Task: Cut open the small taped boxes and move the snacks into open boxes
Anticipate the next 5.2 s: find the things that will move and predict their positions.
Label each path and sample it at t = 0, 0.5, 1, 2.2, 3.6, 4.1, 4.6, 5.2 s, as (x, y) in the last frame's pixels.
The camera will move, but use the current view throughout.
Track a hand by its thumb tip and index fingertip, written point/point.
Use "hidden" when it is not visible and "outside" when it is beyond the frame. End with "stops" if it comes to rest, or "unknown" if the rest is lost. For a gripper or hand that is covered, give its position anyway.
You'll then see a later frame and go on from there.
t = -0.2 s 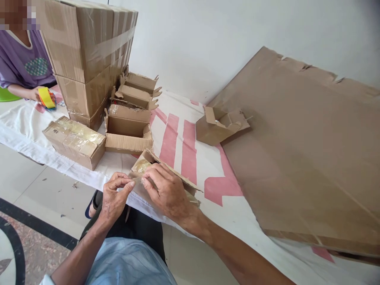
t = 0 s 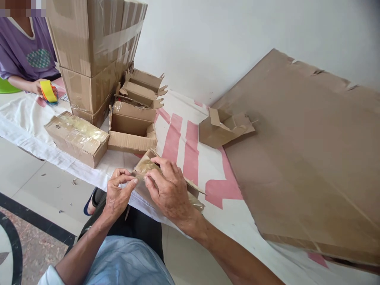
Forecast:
left hand: (137, 180)/(138, 182) (137, 175)/(134, 179) (138, 176)/(136, 181) (138, 180)/(136, 186) (136, 176)/(140, 168) (142, 178)/(141, 170) stops
right hand: (149, 174)/(147, 180) (145, 171)/(143, 177) (144, 172)/(143, 177) (141, 172)/(140, 180) (140, 168)/(140, 177) (141, 168)/(140, 177) (143, 169)/(142, 177) (145, 168)/(145, 175)

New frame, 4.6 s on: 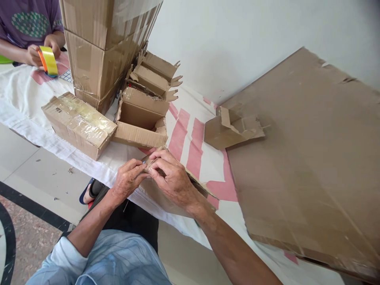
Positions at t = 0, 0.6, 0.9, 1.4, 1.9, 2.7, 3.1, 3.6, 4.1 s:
small taped cardboard box: (173, 185) (175, 188) (175, 189) (177, 190) stops
left hand: (149, 173)/(150, 168) (150, 175)/(151, 167) (150, 176)/(150, 166) (152, 180)/(150, 162) (154, 177)/(157, 164) (157, 180)/(162, 167) (156, 173)/(153, 175) (158, 172)/(154, 179) (144, 175)/(152, 170)
right hand: (153, 166)/(151, 176) (155, 165)/(155, 173) (155, 166)/(153, 163) (156, 168)/(154, 160) (156, 169)/(155, 162) (157, 171)/(153, 166) (157, 175)/(157, 172) (157, 178)/(168, 179) (156, 175)/(160, 177)

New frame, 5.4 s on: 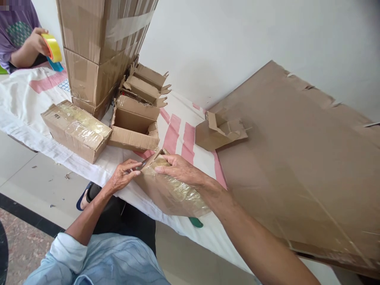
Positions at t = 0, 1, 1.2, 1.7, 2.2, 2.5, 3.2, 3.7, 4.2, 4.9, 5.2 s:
small taped cardboard box: (170, 188) (180, 188) (182, 189) (185, 186) (188, 182) (179, 181) (170, 189) (167, 185) (166, 183) (166, 182) (166, 174)
left hand: (142, 172)/(146, 164) (159, 177)/(157, 170) (159, 183)/(160, 177) (169, 179)/(164, 178) (174, 178)/(165, 183) (158, 182)/(159, 181) (153, 196)/(160, 178) (163, 204)/(163, 175) (159, 191)/(160, 167) (136, 181)/(149, 178) (143, 176)/(150, 181)
right hand: (152, 171)/(152, 169) (160, 173)/(173, 172) (164, 173)/(169, 174) (156, 175)/(164, 155) (162, 177)/(160, 159) (165, 187)/(166, 180) (172, 199)/(168, 179) (160, 180)/(158, 174) (162, 177)/(157, 175) (162, 177)/(163, 175) (162, 181)/(161, 176)

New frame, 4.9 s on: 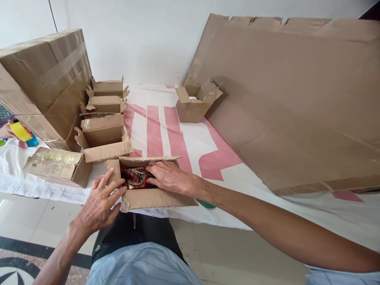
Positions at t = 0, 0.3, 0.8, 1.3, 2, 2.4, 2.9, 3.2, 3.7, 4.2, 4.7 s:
small taped cardboard box: (148, 184) (146, 177) (148, 175) (143, 174) (144, 174) (145, 174) (146, 174) (146, 173) (148, 178) (133, 183) (135, 183)
left hand: (116, 197)/(127, 189) (121, 190)/(129, 191) (129, 187)/(129, 186) (124, 184)/(123, 186) (127, 179)/(124, 175) (127, 179)/(125, 172) (127, 180)/(125, 174) (127, 181)/(124, 183) (121, 189)/(131, 190) (119, 201)/(131, 198) (117, 203)/(129, 195)

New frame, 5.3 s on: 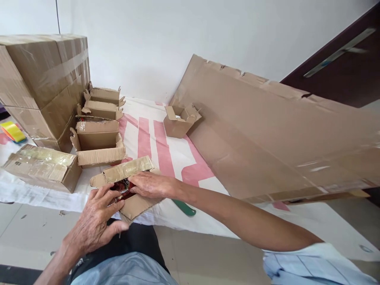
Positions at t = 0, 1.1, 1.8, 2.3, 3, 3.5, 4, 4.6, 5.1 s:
small taped cardboard box: (128, 190) (134, 186) (133, 189) (139, 188) stops
red snack bag: (123, 187) (120, 187) (157, 140) (131, 149) (132, 128) (130, 129) (133, 116) (123, 126) (126, 126)
left hand: (129, 222)/(126, 206) (118, 210)/(110, 202) (107, 185)/(103, 164) (125, 164)/(115, 141) (124, 134)/(121, 133) (119, 125)/(114, 123) (120, 133)/(116, 130) (118, 140)/(112, 138) (120, 139)/(114, 137)
right hand: (130, 190)/(133, 193) (127, 182)/(127, 185) (168, 144)/(155, 146) (145, 138)/(147, 120) (137, 118)/(130, 116) (138, 120)/(130, 120) (144, 115)/(130, 120) (126, 122)/(123, 129) (131, 124)/(125, 130)

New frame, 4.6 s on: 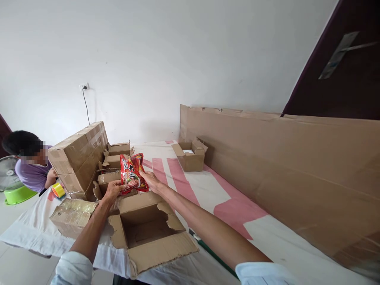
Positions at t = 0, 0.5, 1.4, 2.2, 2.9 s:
small taped cardboard box: (148, 228) (148, 228) (157, 242) (152, 234) (152, 234)
red snack bag: (134, 173) (135, 174) (174, 196) (187, 190) (191, 190)
small open cardboard box: (106, 182) (106, 182) (106, 182) (121, 181) (124, 167)
small open cardboard box: (112, 162) (112, 162) (112, 162) (112, 162) (132, 146)
small open cardboard box: (119, 149) (119, 149) (119, 149) (119, 149) (129, 139)
left hand: (131, 185)/(128, 184) (132, 185)/(129, 184) (132, 240)/(135, 232) (121, 197)/(117, 202) (124, 175)/(121, 179)
right hand: (137, 170)/(137, 175) (139, 171)/(138, 176) (179, 198)/(175, 196) (190, 193)/(189, 192) (196, 192)/(190, 191)

